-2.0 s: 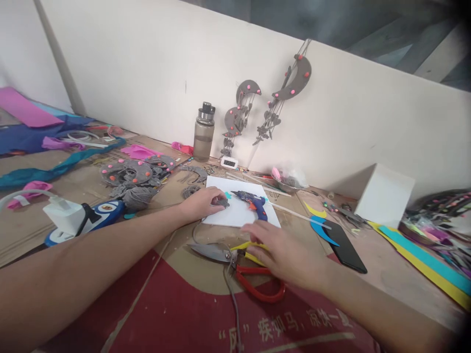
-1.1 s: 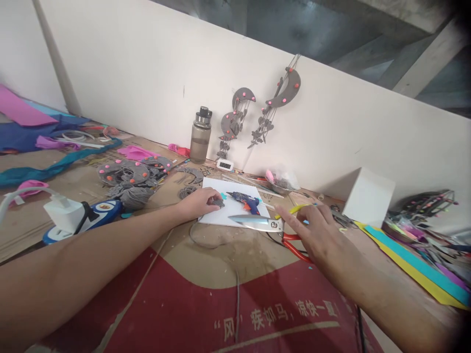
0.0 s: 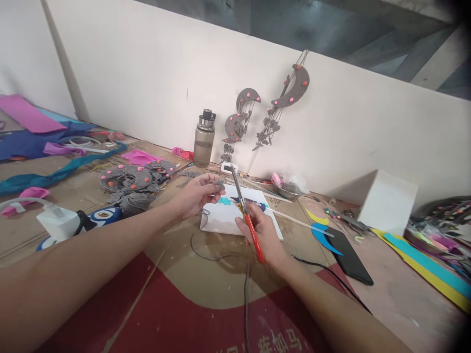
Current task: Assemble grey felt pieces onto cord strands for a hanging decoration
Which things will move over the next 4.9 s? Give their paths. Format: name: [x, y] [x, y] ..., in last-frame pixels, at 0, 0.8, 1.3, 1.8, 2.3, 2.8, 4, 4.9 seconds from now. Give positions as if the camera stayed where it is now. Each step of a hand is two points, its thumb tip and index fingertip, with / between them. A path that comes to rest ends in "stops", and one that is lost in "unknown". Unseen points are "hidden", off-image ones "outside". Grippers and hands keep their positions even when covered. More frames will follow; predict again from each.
small grey felt piece on cord: [219, 185] [224, 185] [217, 181] [215, 172] [215, 173] [215, 173] [215, 176] [214, 177]
left hand: [223, 187]/[221, 183] [227, 189]/[226, 181] [220, 181]/[222, 185] [217, 175]/[214, 180] [215, 177]/[212, 180] stops

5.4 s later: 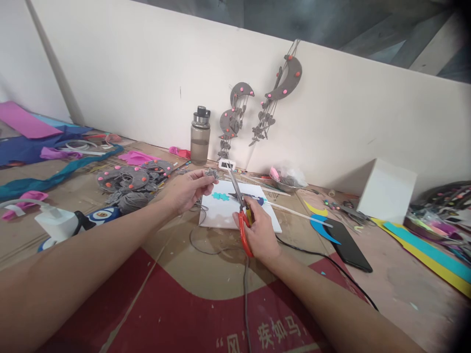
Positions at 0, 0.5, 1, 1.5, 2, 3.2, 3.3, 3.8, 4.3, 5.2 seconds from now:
small grey felt piece on cord: [212, 176] [211, 175] [210, 174] [209, 171] [210, 171] [212, 174] [212, 175] [215, 176] [215, 190] [211, 183]
left hand: [214, 179]/[210, 183] [214, 179]/[211, 182] [213, 176]/[214, 171] [213, 177]/[213, 163] [214, 177]/[212, 163] [216, 183]/[208, 170] [215, 183]/[208, 170] [214, 182]/[210, 175] [219, 196]/[216, 186] [212, 185]/[207, 176]

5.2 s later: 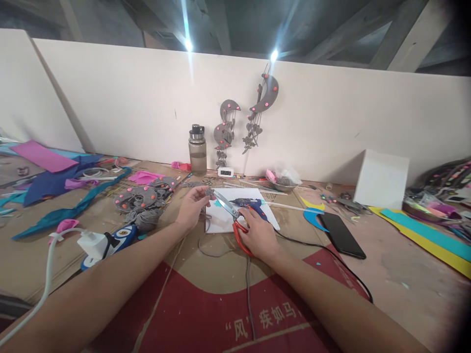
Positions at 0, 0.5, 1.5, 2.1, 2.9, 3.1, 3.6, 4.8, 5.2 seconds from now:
left hand: [211, 196]/[206, 188] [209, 191]/[208, 188] [206, 189]/[203, 190] [211, 191]/[206, 189] [218, 197]/[217, 194] [217, 198]/[216, 194] [216, 196]/[215, 194] [212, 193]/[210, 196] [212, 194]/[209, 198]

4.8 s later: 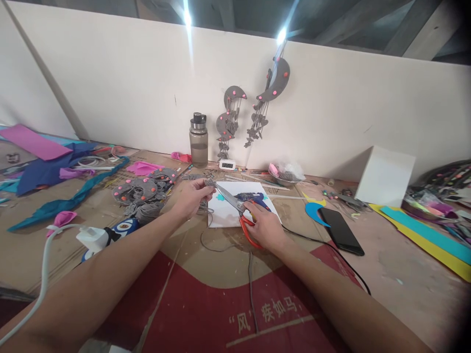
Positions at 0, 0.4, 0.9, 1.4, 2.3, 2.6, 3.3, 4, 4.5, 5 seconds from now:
left hand: [216, 189]/[213, 191] [216, 190]/[212, 193] [215, 188]/[213, 191] [214, 187]/[212, 190] [214, 187]/[212, 189] [214, 187]/[212, 189] [209, 181]/[208, 176] [213, 185]/[212, 175] stops
right hand: [244, 219]/[242, 205] [244, 219]/[242, 207] [244, 220]/[242, 209] [244, 221]/[242, 209] [244, 221]/[242, 209] [244, 220]/[243, 208] [245, 216]/[243, 202] [238, 221]/[238, 221] stops

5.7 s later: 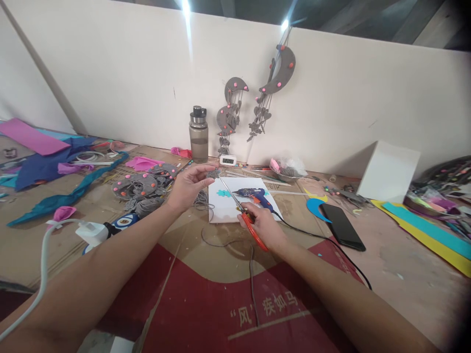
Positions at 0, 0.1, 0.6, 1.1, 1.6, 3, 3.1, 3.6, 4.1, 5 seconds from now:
left hand: [216, 181]/[214, 169] [216, 182]/[214, 170] [217, 183]/[215, 170] [217, 183]/[215, 170] [213, 177]/[212, 168] [212, 176]/[213, 173] [213, 177]/[213, 174] [214, 179]/[214, 176] [215, 179]/[213, 181] [214, 177]/[211, 180]
right hand: [241, 218]/[237, 212] [242, 217]/[236, 211] [244, 216]/[242, 211] [243, 216]/[240, 212] [243, 215]/[241, 202] stops

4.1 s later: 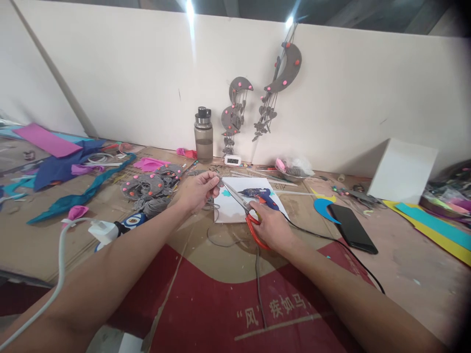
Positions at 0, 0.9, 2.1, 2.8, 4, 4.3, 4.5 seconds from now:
left hand: [220, 179]/[218, 181] [218, 177]/[216, 180] [225, 186]/[221, 180] [226, 187]/[222, 180] [225, 182]/[226, 174] [223, 182]/[222, 177] [222, 183]/[221, 179]
right hand: [250, 217]/[247, 207] [251, 217]/[248, 204] [249, 221]/[248, 215] [248, 224]/[247, 224] [251, 222]/[248, 220] [251, 222]/[247, 216] [252, 221]/[249, 215]

